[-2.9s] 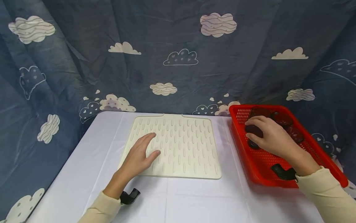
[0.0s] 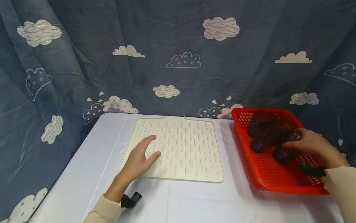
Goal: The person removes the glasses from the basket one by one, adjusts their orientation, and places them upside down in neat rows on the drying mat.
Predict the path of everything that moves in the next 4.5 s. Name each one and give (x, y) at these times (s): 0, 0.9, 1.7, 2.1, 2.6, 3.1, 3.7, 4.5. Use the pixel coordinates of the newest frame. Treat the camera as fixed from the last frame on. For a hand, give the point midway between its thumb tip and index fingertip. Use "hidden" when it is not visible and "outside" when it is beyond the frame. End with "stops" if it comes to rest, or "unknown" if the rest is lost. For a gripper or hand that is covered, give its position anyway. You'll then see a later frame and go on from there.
smoky blue-gray drinking glass: (289, 147) (299, 139) (308, 123) (299, 117) (273, 117) (253, 116) (238, 119) (214, 127)
right hand: (292, 138) (306, 129) (316, 111) (307, 105) (277, 106) (257, 105) (243, 109) (220, 118)

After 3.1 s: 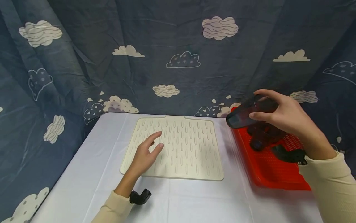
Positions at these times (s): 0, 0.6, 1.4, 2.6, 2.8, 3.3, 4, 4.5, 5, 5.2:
smoky blue-gray drinking glass: (250, 113) (236, 115) (213, 123) (180, 132) (178, 134) (175, 137) (173, 139) stops
right hand: (255, 103) (242, 107) (219, 116) (187, 128) (185, 130) (181, 134) (184, 135) (185, 134) stops

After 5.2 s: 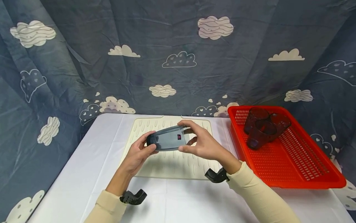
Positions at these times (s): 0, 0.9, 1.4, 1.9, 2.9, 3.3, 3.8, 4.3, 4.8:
smoky blue-gray drinking glass: (167, 139) (168, 140) (168, 140) (169, 139) (159, 135) (148, 129) (144, 122) (139, 118) (136, 118)
left hand: (162, 138) (160, 135) (161, 134) (162, 133) (160, 128) (153, 122) (149, 115) (146, 111) (142, 110)
right hand: (183, 136) (184, 141) (185, 142) (186, 143) (196, 144) (209, 145) (215, 146) (220, 147) (219, 147)

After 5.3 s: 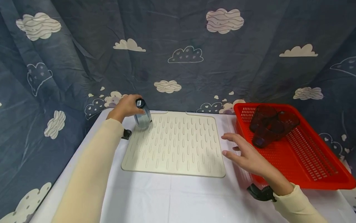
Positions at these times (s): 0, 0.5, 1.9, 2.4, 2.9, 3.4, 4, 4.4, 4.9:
left hand: (149, 106) (152, 107) (153, 107) (153, 107) (154, 107) (152, 106) (153, 110) (160, 130) (162, 139)
right hand: (226, 145) (227, 145) (232, 145) (229, 145) (228, 145) (231, 143) (238, 137) (242, 137) (247, 136)

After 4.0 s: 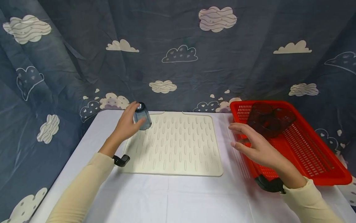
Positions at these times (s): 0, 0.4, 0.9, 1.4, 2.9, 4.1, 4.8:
smoky blue-gray drinking glass: (265, 128) (265, 128) (265, 128) (265, 128) (262, 131) (262, 128) (259, 113)
left hand: (148, 111) (156, 131) (157, 140) (157, 142) (155, 140) stops
right hand: (233, 136) (237, 136) (242, 135) (259, 121) (268, 124) (267, 124) (265, 111)

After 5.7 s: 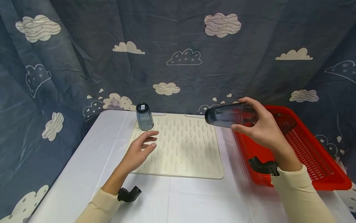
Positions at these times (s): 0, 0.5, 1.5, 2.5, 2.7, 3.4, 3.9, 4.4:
smoky blue-gray drinking glass: (230, 115) (211, 122) (183, 133) (181, 137) (182, 137) (180, 134) (181, 128) (178, 122)
left hand: (163, 137) (170, 136) (174, 134) (173, 138) (174, 137) (173, 131) (174, 123) (177, 114)
right hand: (238, 114) (222, 120) (196, 131) (196, 135) (196, 135) (195, 133) (197, 129) (204, 132)

